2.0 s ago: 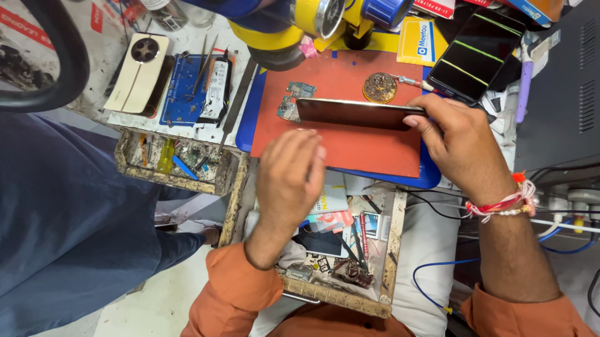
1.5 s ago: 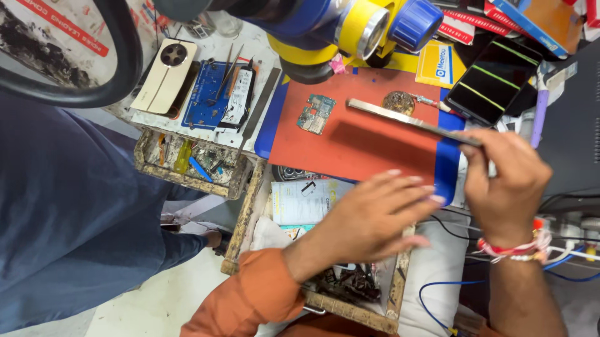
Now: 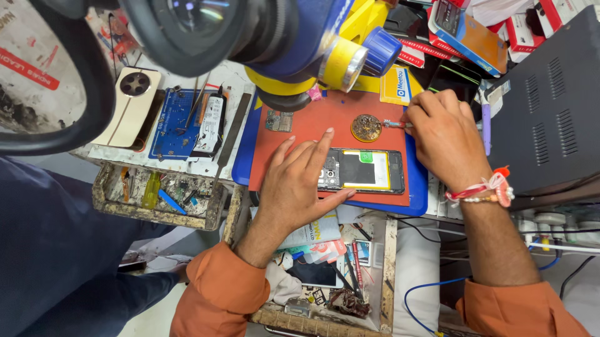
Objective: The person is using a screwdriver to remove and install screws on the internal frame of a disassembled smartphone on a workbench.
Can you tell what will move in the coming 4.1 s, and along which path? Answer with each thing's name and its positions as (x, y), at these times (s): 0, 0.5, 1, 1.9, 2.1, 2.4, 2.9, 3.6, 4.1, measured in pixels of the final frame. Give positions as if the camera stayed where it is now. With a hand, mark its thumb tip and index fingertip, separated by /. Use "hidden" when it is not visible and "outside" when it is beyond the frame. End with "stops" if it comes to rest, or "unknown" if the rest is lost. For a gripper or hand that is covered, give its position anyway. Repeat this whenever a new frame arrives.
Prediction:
red and white precision screwdriver: (401, 124) (400, 134) (417, 134) (391, 165) (392, 159) (388, 159) (420, 153) (398, 150) (399, 141)
left hand: (352, 194)/(328, 128) (349, 197)/(329, 132) (351, 195)/(329, 129) (333, 169)/(334, 160) (339, 177)/(339, 161) (340, 179)/(341, 173) (335, 171)/(326, 174) (337, 177)/(335, 167) (340, 195)/(319, 128)
right hand: (414, 131)/(409, 122) (406, 145)/(407, 133) (416, 143)/(419, 137) (381, 172)/(392, 146) (382, 159)/(407, 128) (374, 164)/(408, 132) (405, 148)/(457, 135) (390, 155)/(438, 139) (388, 151)/(450, 126)

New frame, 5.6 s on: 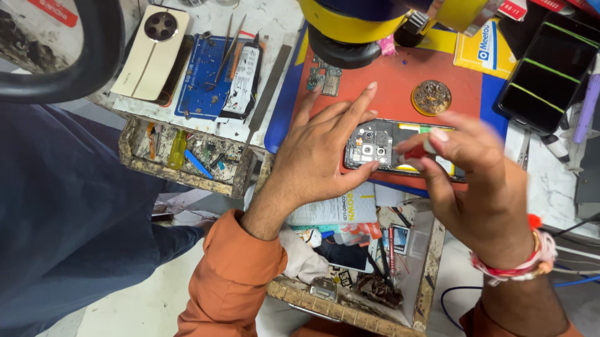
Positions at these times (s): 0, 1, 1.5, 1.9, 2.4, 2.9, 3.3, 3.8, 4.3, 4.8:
disassembled smartphone with exposed battery: (398, 148) (412, 148) (419, 150) stops
red and white precision screwdriver: (417, 150) (418, 142) (436, 133) (467, 128) (462, 132) (470, 126) (473, 111) (481, 113) (496, 111) (482, 108)
left hand: (372, 166)/(371, 79) (380, 167)/(382, 86) (393, 165)/(396, 149) (406, 165)/(406, 158) (403, 164)/(410, 154) (384, 159)/(377, 150) (392, 139)/(386, 134) (397, 148)/(394, 140) (385, 176)/(370, 85) (399, 182)/(385, 91)
right hand: (414, 157)/(441, 121) (417, 160)/(443, 125) (412, 160)/(452, 118) (437, 137)/(516, 109) (429, 143)/(508, 114) (435, 138)/(518, 110) (446, 114)/(526, 87) (457, 119)/(546, 92) (467, 119)/(569, 97) (457, 118)/(546, 93)

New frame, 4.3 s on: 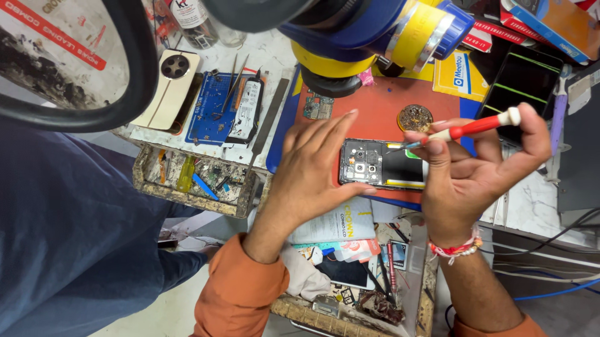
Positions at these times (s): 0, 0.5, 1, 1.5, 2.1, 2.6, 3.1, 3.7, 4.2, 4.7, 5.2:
disassembled smartphone with exposed battery: (392, 165) (398, 167) (375, 175) (367, 174) (371, 176) (374, 176) (373, 175) (379, 173) (391, 166) (395, 167) (398, 166)
red and white precision screwdriver: (457, 132) (444, 130) (388, 129) (372, 131) (384, 131) (390, 129) (387, 130) (373, 130) stops
left hand: (369, 192)/(350, 113) (383, 197)/(363, 117) (335, 157)/(337, 121) (340, 163)/(344, 153) (350, 163)/(346, 155) (353, 161)/(351, 158) (335, 149)/(344, 136) (337, 159)/(347, 148) (352, 169)/(346, 152) (355, 206)/(350, 151) (359, 206)/(349, 150)
right hand: (435, 139)/(511, 119) (426, 138)/(491, 116) (376, 142)/(410, 108) (364, 146)/(386, 111) (370, 146)/(409, 115) (380, 139)/(423, 110) (377, 141)/(415, 112) (364, 143)/(393, 111) (360, 142)/(397, 118) (363, 144)/(382, 110) (363, 142)/(399, 111)

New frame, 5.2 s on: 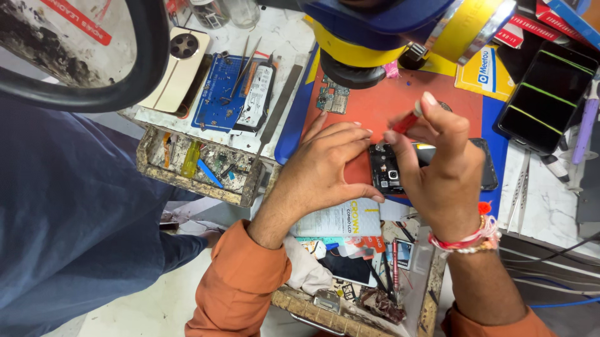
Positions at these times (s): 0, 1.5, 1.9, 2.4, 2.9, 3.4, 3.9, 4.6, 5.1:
disassembled smartphone with exposed battery: (422, 162) (434, 158) (434, 158) (434, 158) (434, 158) (434, 158) (434, 158) (434, 158) (426, 165)
red and white precision screwdriver: (404, 124) (474, 182) (492, 196) (500, 189) (494, 218) (483, 240) (502, 240) (477, 153) (419, 142)
left hand: (377, 201)/(370, 143) (413, 211)/(410, 182) (418, 232)/(432, 211) (411, 194)/(398, 196) (391, 245)/(392, 240) (398, 253)/(397, 249) (418, 259)/(414, 251) (396, 221)/(379, 193) (378, 217)/(375, 177)
right hand: (387, 134)/(433, 103) (445, 183)/(518, 167) (454, 194)/(548, 187) (468, 189)/(557, 174) (472, 220)/(562, 202) (459, 238)/(549, 232) (475, 238)/(562, 236) (456, 156)/(552, 138) (401, 155)/(448, 116)

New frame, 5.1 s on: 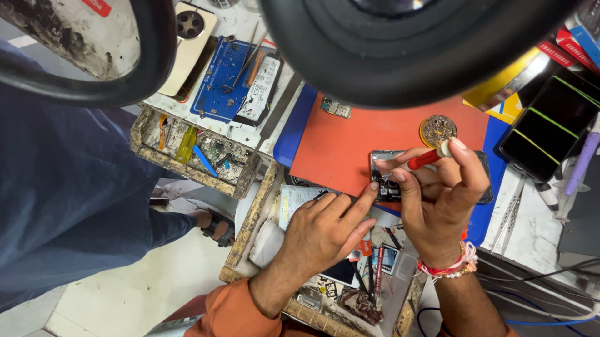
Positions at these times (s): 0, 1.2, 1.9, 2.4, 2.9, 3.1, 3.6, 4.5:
disassembled smartphone with exposed battery: (422, 176) (427, 176) (448, 174) (444, 181) stops
red and white precision screwdriver: (420, 161) (422, 169) (411, 166) (484, 208) (488, 236) (483, 235) (489, 240) (484, 269)
left hand: (371, 224)/(373, 186) (372, 220)/(372, 198) (374, 217)/(376, 196) (410, 243)/(409, 218) (425, 250)/(425, 239) (418, 248)/(419, 239) (396, 234)/(384, 244) (410, 263)/(417, 253)
right hand: (401, 169)/(452, 142) (394, 175)/(450, 162) (394, 180)/(431, 156) (463, 206)/(539, 199) (466, 234)/(543, 231) (463, 233)/(532, 228) (467, 236)/(540, 232) (460, 261)/(547, 267)

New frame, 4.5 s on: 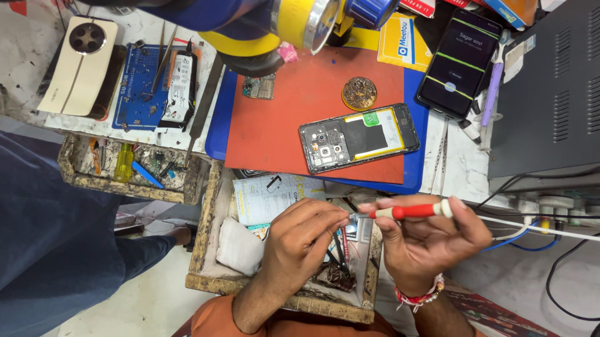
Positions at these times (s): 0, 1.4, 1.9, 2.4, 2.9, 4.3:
disassembled smartphone with exposed battery: (359, 139) (343, 129) (339, 130) (337, 131) (332, 135) (355, 135)
red and white precision screwdriver: (401, 213) (342, 143) (333, 142) (318, 148) (321, 142) (308, 204)
left hand: (340, 224)/(343, 214) (305, 185)/(298, 164) (306, 185)/(303, 165) (305, 185)/(303, 166) (305, 186)/(303, 166) (302, 197)/(299, 183)
right hand: (383, 211)/(448, 196) (343, 150)/(365, 123) (322, 160)/(347, 125) (325, 151)/(323, 132) (319, 142)/(333, 124) (311, 248)/(320, 207)

